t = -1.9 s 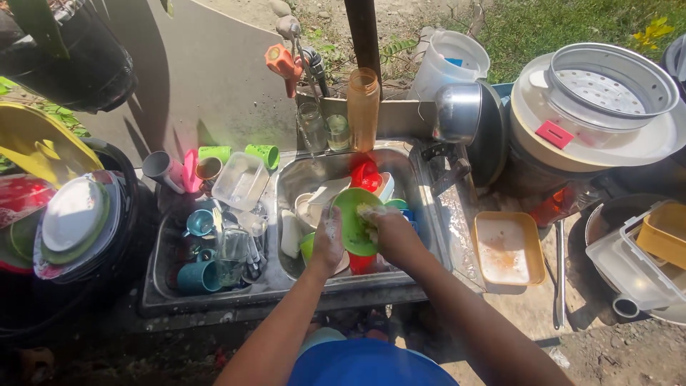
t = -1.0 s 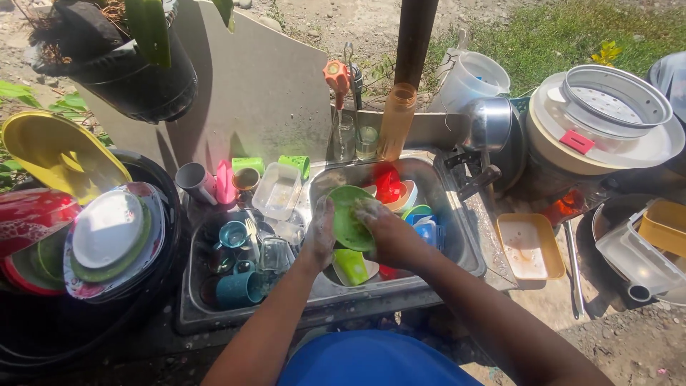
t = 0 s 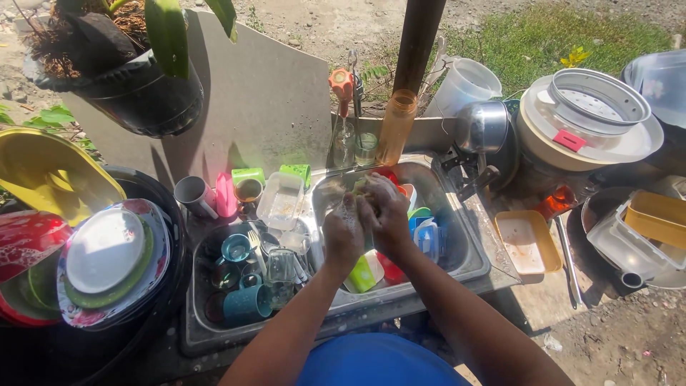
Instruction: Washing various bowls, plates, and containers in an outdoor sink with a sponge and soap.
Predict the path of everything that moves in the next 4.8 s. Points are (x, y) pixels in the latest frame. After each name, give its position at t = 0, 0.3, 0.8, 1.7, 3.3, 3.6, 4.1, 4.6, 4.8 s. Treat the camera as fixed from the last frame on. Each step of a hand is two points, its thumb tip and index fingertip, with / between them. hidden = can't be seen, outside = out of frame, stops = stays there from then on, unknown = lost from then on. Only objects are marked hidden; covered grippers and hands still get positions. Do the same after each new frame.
green plastic bowl: (354, 202) (349, 206) (350, 203) (387, 219) (260, 279) (126, 297) (63, 272) (38, 284) (54, 276)
soapy yellow sponge: (360, 188) (352, 191) hidden hidden hidden (133, 300) (88, 276) (170, 262) (345, 240)
left hand: (353, 197)/(363, 206) (365, 212)/(363, 204) (347, 197)/(353, 194) (353, 208)/(373, 199) (192, 284)/(222, 289) (55, 323)/(78, 302) (66, 312)/(19, 301) (56, 300)/(18, 292) (127, 283)/(99, 273)
right hand: (366, 192)/(364, 182) (364, 198)/(360, 179) (364, 217)/(354, 198) (418, 228)/(415, 211) (265, 278)/(257, 248) (129, 291)/(131, 294) (84, 287)/(95, 288) (171, 271)/(177, 262) (340, 239)/(338, 238)

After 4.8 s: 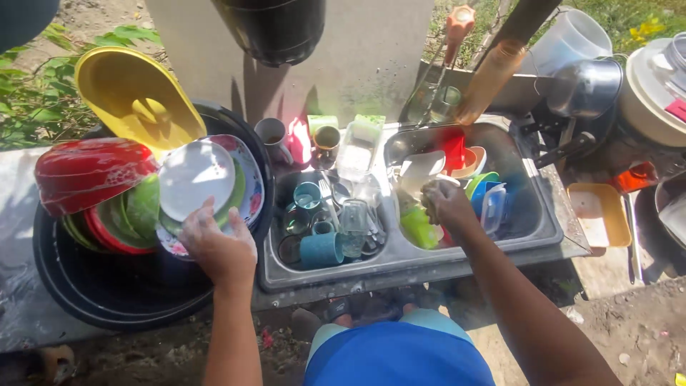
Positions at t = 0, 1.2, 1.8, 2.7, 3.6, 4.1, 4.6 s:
green plastic bowl: (481, 187) (458, 186) (419, 196) (407, 181) (397, 179) (400, 184) (410, 181)
soapy yellow sponge: (430, 193) hidden (581, 202) (456, 197) (426, 194) (447, 180) (432, 191)
left hand: (235, 213)/(211, 201) (495, 188)/(494, 164) (453, 187)/(442, 178) (427, 167)/(431, 162) (394, 168)/(396, 162) (412, 165)/(421, 159) (414, 166)/(422, 159)
right hand: (426, 191)/(421, 190) (538, 181)/(542, 175) (572, 205)/(579, 196) (463, 198)/(457, 185) (434, 203)/(425, 190) (449, 186)/(448, 167) (436, 198)/(432, 187)

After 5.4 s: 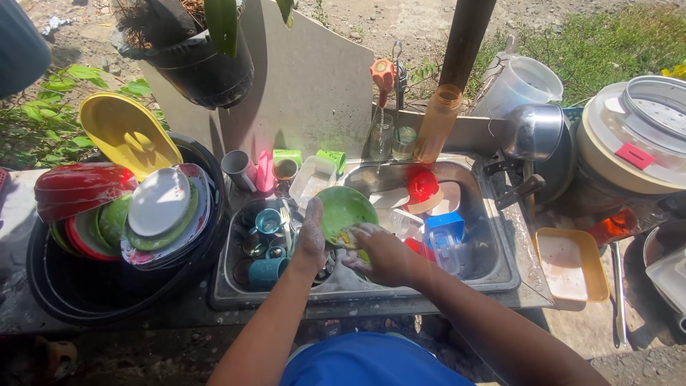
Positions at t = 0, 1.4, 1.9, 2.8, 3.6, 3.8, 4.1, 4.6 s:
green plastic bowl: (344, 216) (351, 213) (349, 216) (385, 214) (359, 205) (362, 215) (362, 221) (367, 229)
soapy yellow sponge: (346, 240) (349, 230) (399, 199) (380, 176) (337, 227) (385, 182) (364, 222) (371, 205)
left hand: (316, 201)/(337, 196) (330, 194)/(344, 188) (328, 211)/(331, 198) (365, 211)/(370, 205) (316, 193)/(336, 194) (321, 195)/(344, 190) (330, 195)/(351, 194) (339, 203)/(354, 203)
right hand: (349, 259)/(349, 236) (351, 232)/(350, 227) (398, 203)/(388, 197) (381, 183)/(372, 179) (355, 238)/(344, 219) (387, 196)/(379, 185) (375, 220)/(366, 204) (371, 211)/(360, 198)

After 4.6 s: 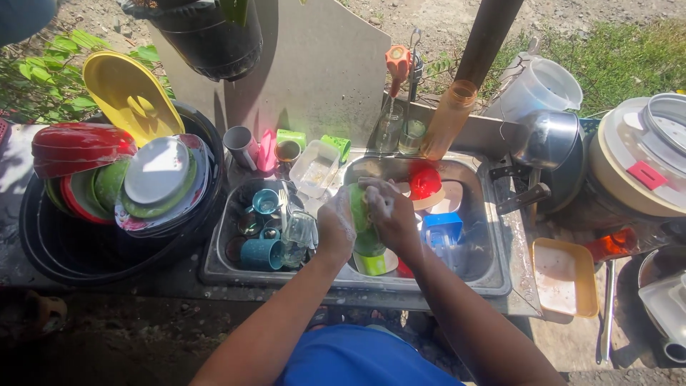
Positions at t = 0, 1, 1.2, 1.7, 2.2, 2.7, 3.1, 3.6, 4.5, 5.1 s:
green plastic bowl: (363, 220) (136, 191) (140, 193) (114, 185) (106, 184) (100, 187) stops
soapy yellow sponge: (370, 196) (205, 222) (222, 239) (300, 249) (315, 243) (455, 272) (536, 281) (547, 272) (558, 256) (404, 189)
small white bowl: (450, 196) (450, 196) (450, 196) (450, 196) (450, 196) (450, 196) (450, 196) (450, 196) (458, 188) (408, 186)
left hand: (338, 190)/(354, 192) (90, 221)/(104, 203) (85, 217)/(83, 223) (116, 187)/(70, 188) (120, 189)/(74, 178) (328, 230)/(327, 216) (432, 257)/(417, 251) (447, 228)/(440, 206) (451, 184)/(454, 188) (393, 183)/(402, 182)
right hand: (369, 202)/(360, 188) (196, 213)/(196, 216) (211, 232)/(213, 234) (295, 239)/(294, 244) (312, 231)/(311, 232) (463, 257)/(458, 253) (534, 280)/(540, 271) (546, 277)/(551, 265) (551, 254)/(552, 247) (414, 188)/(408, 176)

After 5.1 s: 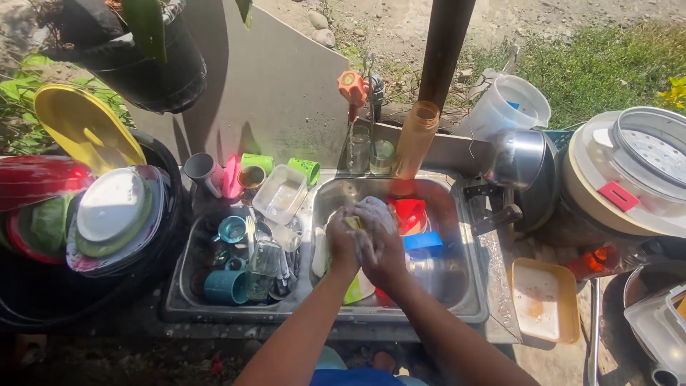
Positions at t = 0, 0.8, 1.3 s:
soapy yellow sponge: (353, 223) (263, 235) (290, 223)
small white bowl: (367, 213) (299, 230) (284, 240)
left hand: (351, 210)/(361, 208) (290, 212)/(301, 217) (283, 222)/(290, 224)
right hand: (362, 223)/(358, 208) (262, 241)/(270, 214) (299, 220)/(301, 205)

